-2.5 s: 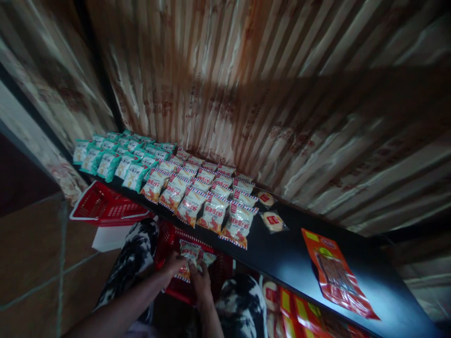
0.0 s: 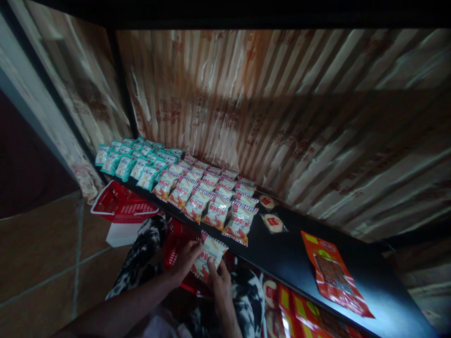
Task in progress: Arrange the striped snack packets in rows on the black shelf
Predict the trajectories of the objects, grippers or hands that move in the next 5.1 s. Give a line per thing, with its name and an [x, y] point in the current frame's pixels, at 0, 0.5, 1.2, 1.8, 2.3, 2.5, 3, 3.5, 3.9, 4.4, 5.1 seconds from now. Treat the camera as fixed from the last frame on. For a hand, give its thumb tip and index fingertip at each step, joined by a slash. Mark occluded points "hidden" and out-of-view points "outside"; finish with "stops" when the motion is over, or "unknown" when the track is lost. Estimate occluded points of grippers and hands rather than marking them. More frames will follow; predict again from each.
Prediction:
white and orange striped snack packet: [209, 257] [209, 253] [209, 249] [209, 246] [211, 242] [214, 238] [215, 229] [218, 227] [218, 224] [217, 221] [218, 219]
left hand: [203, 246]/[202, 247] [201, 259]/[202, 250] [201, 246]/[202, 245] [201, 242]/[202, 243] [202, 237]/[203, 235] [204, 238]/[205, 231] [208, 235]/[206, 221] [209, 232]/[210, 217] [209, 230]/[209, 215] [210, 229]/[209, 212] [212, 228]/[212, 211]
right hand: [211, 259]/[209, 254] [211, 255]/[209, 250] [208, 255]/[207, 251] [209, 252]/[214, 244] [212, 247]/[217, 241] [213, 243]/[219, 237] [215, 236]/[220, 229] [218, 234]/[221, 228] [218, 232]/[220, 225] [219, 228]/[222, 223] [220, 228]/[223, 223]

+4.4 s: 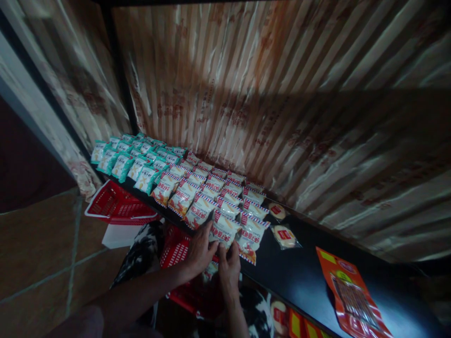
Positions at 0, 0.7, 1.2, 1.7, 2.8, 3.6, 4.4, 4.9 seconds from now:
white and orange striped snack packet: [223, 234] [224, 232] [225, 231] [226, 229] [223, 226] [224, 228] [224, 223] [224, 222]
left hand: [215, 243]/[213, 223] [217, 242]/[217, 223] [216, 238]/[218, 220] [217, 239]/[219, 221] [218, 242]/[221, 227] [224, 244]/[224, 228] [222, 240]/[226, 224] [221, 240]/[225, 224]
right hand: [225, 244]/[228, 236] [226, 243]/[229, 236] [225, 237]/[230, 231] [225, 238]/[232, 231] [227, 240]/[237, 229] [238, 247]/[240, 235] [236, 225]/[239, 213] [237, 224]/[239, 214]

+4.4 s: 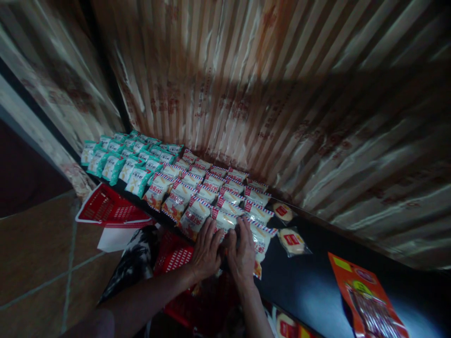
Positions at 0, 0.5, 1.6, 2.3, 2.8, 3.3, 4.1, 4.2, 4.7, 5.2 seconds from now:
left hand: [218, 247]/[222, 231] [217, 247]/[221, 230] [219, 248]/[224, 232] [221, 247]/[224, 231] [222, 244]/[226, 229] [222, 245]/[224, 230] [223, 253]/[229, 239] [222, 253]/[229, 239] [228, 260]/[236, 248] [227, 253]/[236, 243]
right hand: [234, 231]/[237, 217] [235, 230]/[236, 219] [234, 206]/[228, 203] [234, 202]/[230, 204] [236, 202]/[231, 203] [234, 201]/[230, 201] [269, 215]/[268, 208] [275, 229]/[276, 220] [258, 247]/[266, 243] [255, 245]/[262, 240]

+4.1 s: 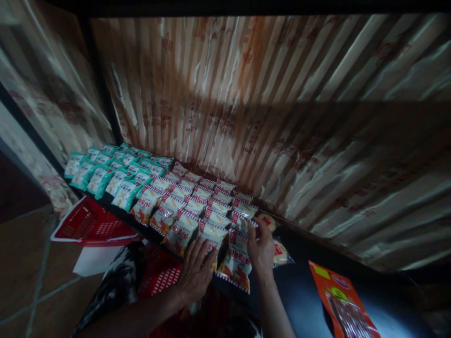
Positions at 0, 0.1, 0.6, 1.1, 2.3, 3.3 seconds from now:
left hand: [211, 266]/[216, 251] [210, 266]/[217, 251] [216, 274]/[223, 260] [215, 267]/[223, 256] [222, 276]/[228, 267] [219, 276]/[227, 266]
right hand: [252, 226]/[252, 219] [258, 239]/[259, 231] [243, 258]/[252, 254] [241, 257]/[248, 252] [253, 250]/[250, 243] [267, 236]/[259, 228]

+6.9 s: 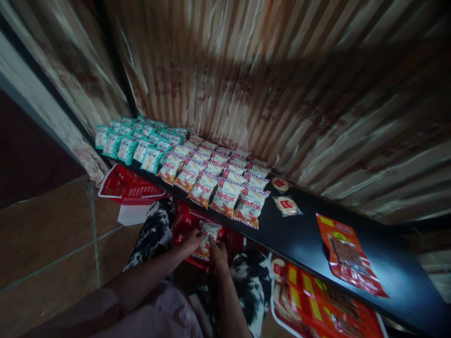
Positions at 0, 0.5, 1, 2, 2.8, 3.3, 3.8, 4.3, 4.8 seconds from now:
white and orange striped snack packet: [206, 240] [203, 246] [202, 247] [201, 250] [197, 252] [201, 257] [199, 252] [201, 242] [202, 247]
left hand: [205, 236]/[204, 237] [209, 237]/[205, 240] [202, 234]/[199, 237] [202, 233]/[200, 239] [194, 233]/[195, 239] [198, 236]/[199, 242] [195, 233]/[195, 239] [194, 226]/[196, 230] [196, 223]/[196, 231]

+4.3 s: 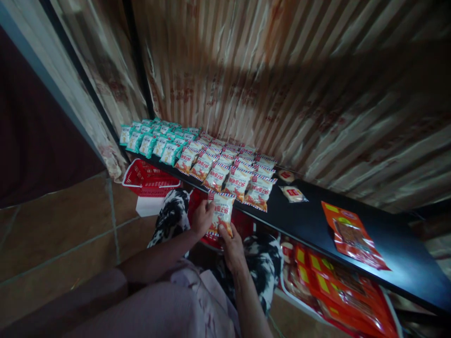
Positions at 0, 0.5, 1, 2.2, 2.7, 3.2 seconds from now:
white and orange striped snack packet: [220, 215] [221, 219] [221, 215] [213, 222] [219, 224] [225, 222]
right hand: [221, 226]/[221, 221] [220, 229]/[225, 220] [223, 226]/[223, 226] [217, 242]/[216, 226] [219, 247]/[218, 232] [227, 243]/[230, 230]

